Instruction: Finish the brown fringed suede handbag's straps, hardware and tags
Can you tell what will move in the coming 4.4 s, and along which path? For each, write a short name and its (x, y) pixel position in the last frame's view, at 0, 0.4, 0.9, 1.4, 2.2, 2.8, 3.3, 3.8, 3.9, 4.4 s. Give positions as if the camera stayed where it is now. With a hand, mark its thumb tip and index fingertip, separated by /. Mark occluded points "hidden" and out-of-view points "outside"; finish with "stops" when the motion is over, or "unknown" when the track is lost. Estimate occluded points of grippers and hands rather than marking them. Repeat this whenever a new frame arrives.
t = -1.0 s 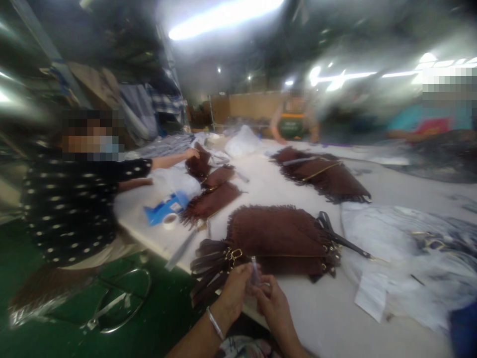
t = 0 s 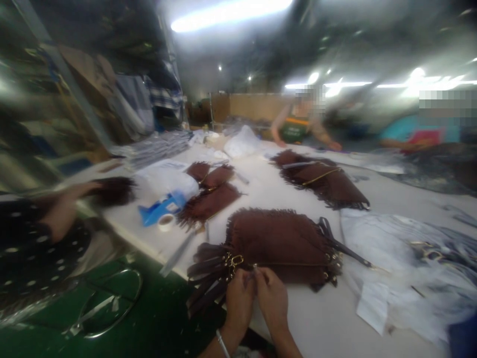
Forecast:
brown wrist strap with gold clasp: (213, 282) (213, 282) (213, 282) (213, 282) (213, 282) (225, 269) (233, 265) (226, 269) (229, 275) (228, 291)
long clear plastic sleeve: (373, 306) (373, 306) (373, 306) (373, 306) (373, 306) (373, 306) (373, 306) (373, 306) (373, 306) (386, 322)
left hand: (257, 277)/(255, 277) (258, 277)/(255, 280) (257, 284)/(258, 294) (255, 287)/(256, 299) (253, 296)/(255, 310) (234, 271)/(235, 273) (250, 263)/(246, 266) (239, 264)/(233, 263) (240, 264)/(236, 257) (372, 344)/(385, 327)
right hand: (258, 268)/(254, 273) (263, 276)/(265, 286) (258, 260)/(261, 276) (258, 261)/(261, 277) (260, 261)/(262, 277) (263, 269)/(267, 257) (318, 281)/(317, 287) outside/(367, 339) outside/(372, 351) outside

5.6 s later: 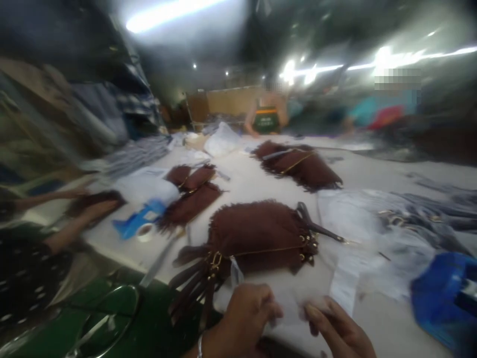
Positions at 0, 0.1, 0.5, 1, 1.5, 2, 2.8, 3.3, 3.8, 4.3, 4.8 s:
brown wrist strap with gold clasp: (209, 295) (209, 295) (209, 295) (205, 298) (195, 305) (191, 310) (189, 311) (193, 314) (194, 295) (197, 300) (201, 290)
long clear plastic sleeve: (291, 314) (258, 315) (179, 337) (149, 357) outside outside outside outside (158, 325) (176, 307) (188, 287)
left hand: (281, 309)/(274, 322) (256, 317)/(249, 335) (195, 333)/(192, 335) (169, 337)/(167, 353) (166, 342)/outside (169, 343)/(168, 353) (172, 341)/(172, 353) (178, 331)/(190, 331) (182, 310)/(185, 320) (195, 285)/(202, 295) (207, 257)/(213, 264)
right hand: (310, 308)/(309, 315) (277, 308)/(280, 320) (206, 314)/(212, 326) (201, 295)/(206, 300) (193, 291)/(198, 299) (194, 289)/(200, 297) (192, 289)/(199, 297) (193, 290)/(200, 298) (210, 268)/(211, 279) (210, 266)/(212, 277) (214, 270)/(212, 279)

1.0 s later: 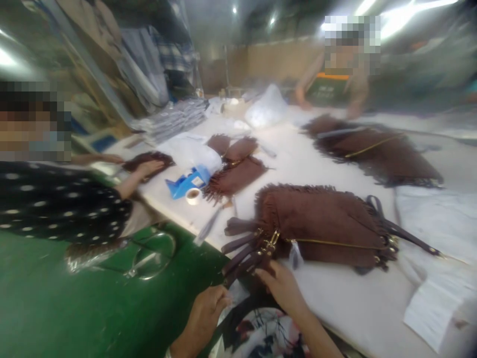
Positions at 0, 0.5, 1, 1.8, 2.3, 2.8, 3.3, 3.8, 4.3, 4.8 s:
brown wrist strap with gold clasp: (259, 271) (255, 276) (253, 280) (251, 280) (255, 284) (253, 266) (256, 272) (261, 264) (262, 264) (263, 267)
long clear plastic sleeve: (227, 313) (225, 315) (225, 319) (227, 327) (242, 325) (248, 292) (264, 276) (278, 260) (283, 259) (277, 261)
left hand: (230, 295)/(227, 307) (227, 298)/(226, 312) (231, 301)/(229, 307) (236, 301)/(235, 309) (248, 297)/(251, 297) (249, 279)/(249, 288) (259, 259)/(262, 269) (272, 235)/(274, 243) (277, 235)/(275, 234) (277, 240)/(274, 243)
right hand: (259, 268)/(262, 274) (259, 264)/(261, 272) (262, 264)/(264, 271) (260, 264)/(262, 271) (261, 265)/(263, 272) (277, 248)/(272, 257) (273, 244)/(272, 255) (280, 250)/(272, 256) unknown

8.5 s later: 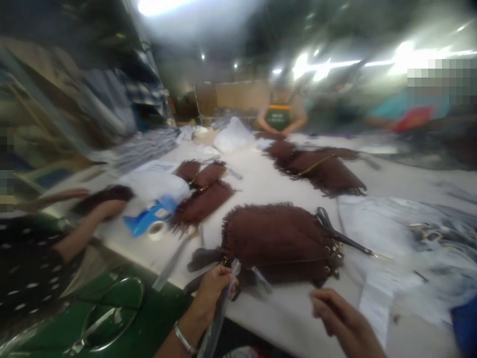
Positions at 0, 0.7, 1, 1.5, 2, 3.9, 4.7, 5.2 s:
brown wrist strap with gold clasp: (221, 306) (215, 308) (222, 299) (232, 288) (214, 310) (235, 283) stops
long clear plastic sleeve: (218, 313) (211, 315) (220, 304) (231, 291) (210, 319) (235, 288) stops
left hand: (238, 276)/(232, 274) (234, 274)/(231, 276) (234, 275)/(231, 278) (234, 278)/(233, 276) (233, 274)/(232, 275) (234, 287)/(236, 277) (231, 288)/(233, 278) (236, 284)/(238, 285)
right hand: (301, 297)/(295, 300) (236, 278)/(227, 279) (241, 284)/(228, 279) (237, 281)/(231, 278) (238, 278)/(226, 269) (240, 272)/(237, 277) (240, 271)/(238, 284) (240, 272)/(237, 282)

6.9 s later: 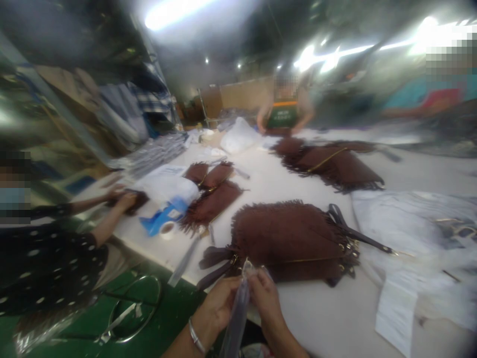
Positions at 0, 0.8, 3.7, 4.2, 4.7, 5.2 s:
brown wrist strap with gold clasp: (238, 313) (228, 310) hidden (217, 285) (217, 285) (211, 287)
long clear plastic sleeve: (237, 317) (226, 314) hidden (216, 287) (216, 287) (204, 291)
tan hang tag with string: hidden hidden outside (430, 296) (303, 303) (256, 261)
right hand: (248, 271)/(249, 281) (252, 280)/(244, 289) outside (446, 298)/(431, 297) (312, 310)/(300, 298) (266, 259)/(262, 262)

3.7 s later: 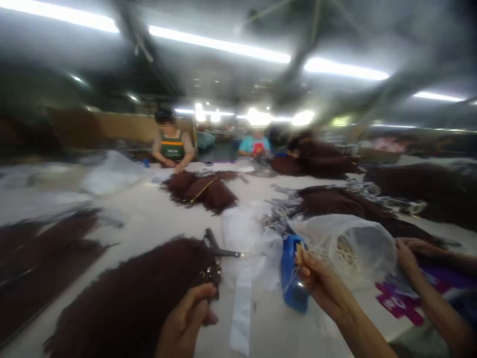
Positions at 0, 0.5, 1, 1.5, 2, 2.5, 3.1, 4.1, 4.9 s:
tan hang tag with string: (300, 256) (226, 296) outside outside outside outside outside outside outside
left hand: (212, 299)/(217, 288) (212, 354)/outside outside outside outside outside outside outside outside
right hand: (303, 255)/(300, 254) (230, 294)/(229, 296) outside outside outside outside outside outside outside

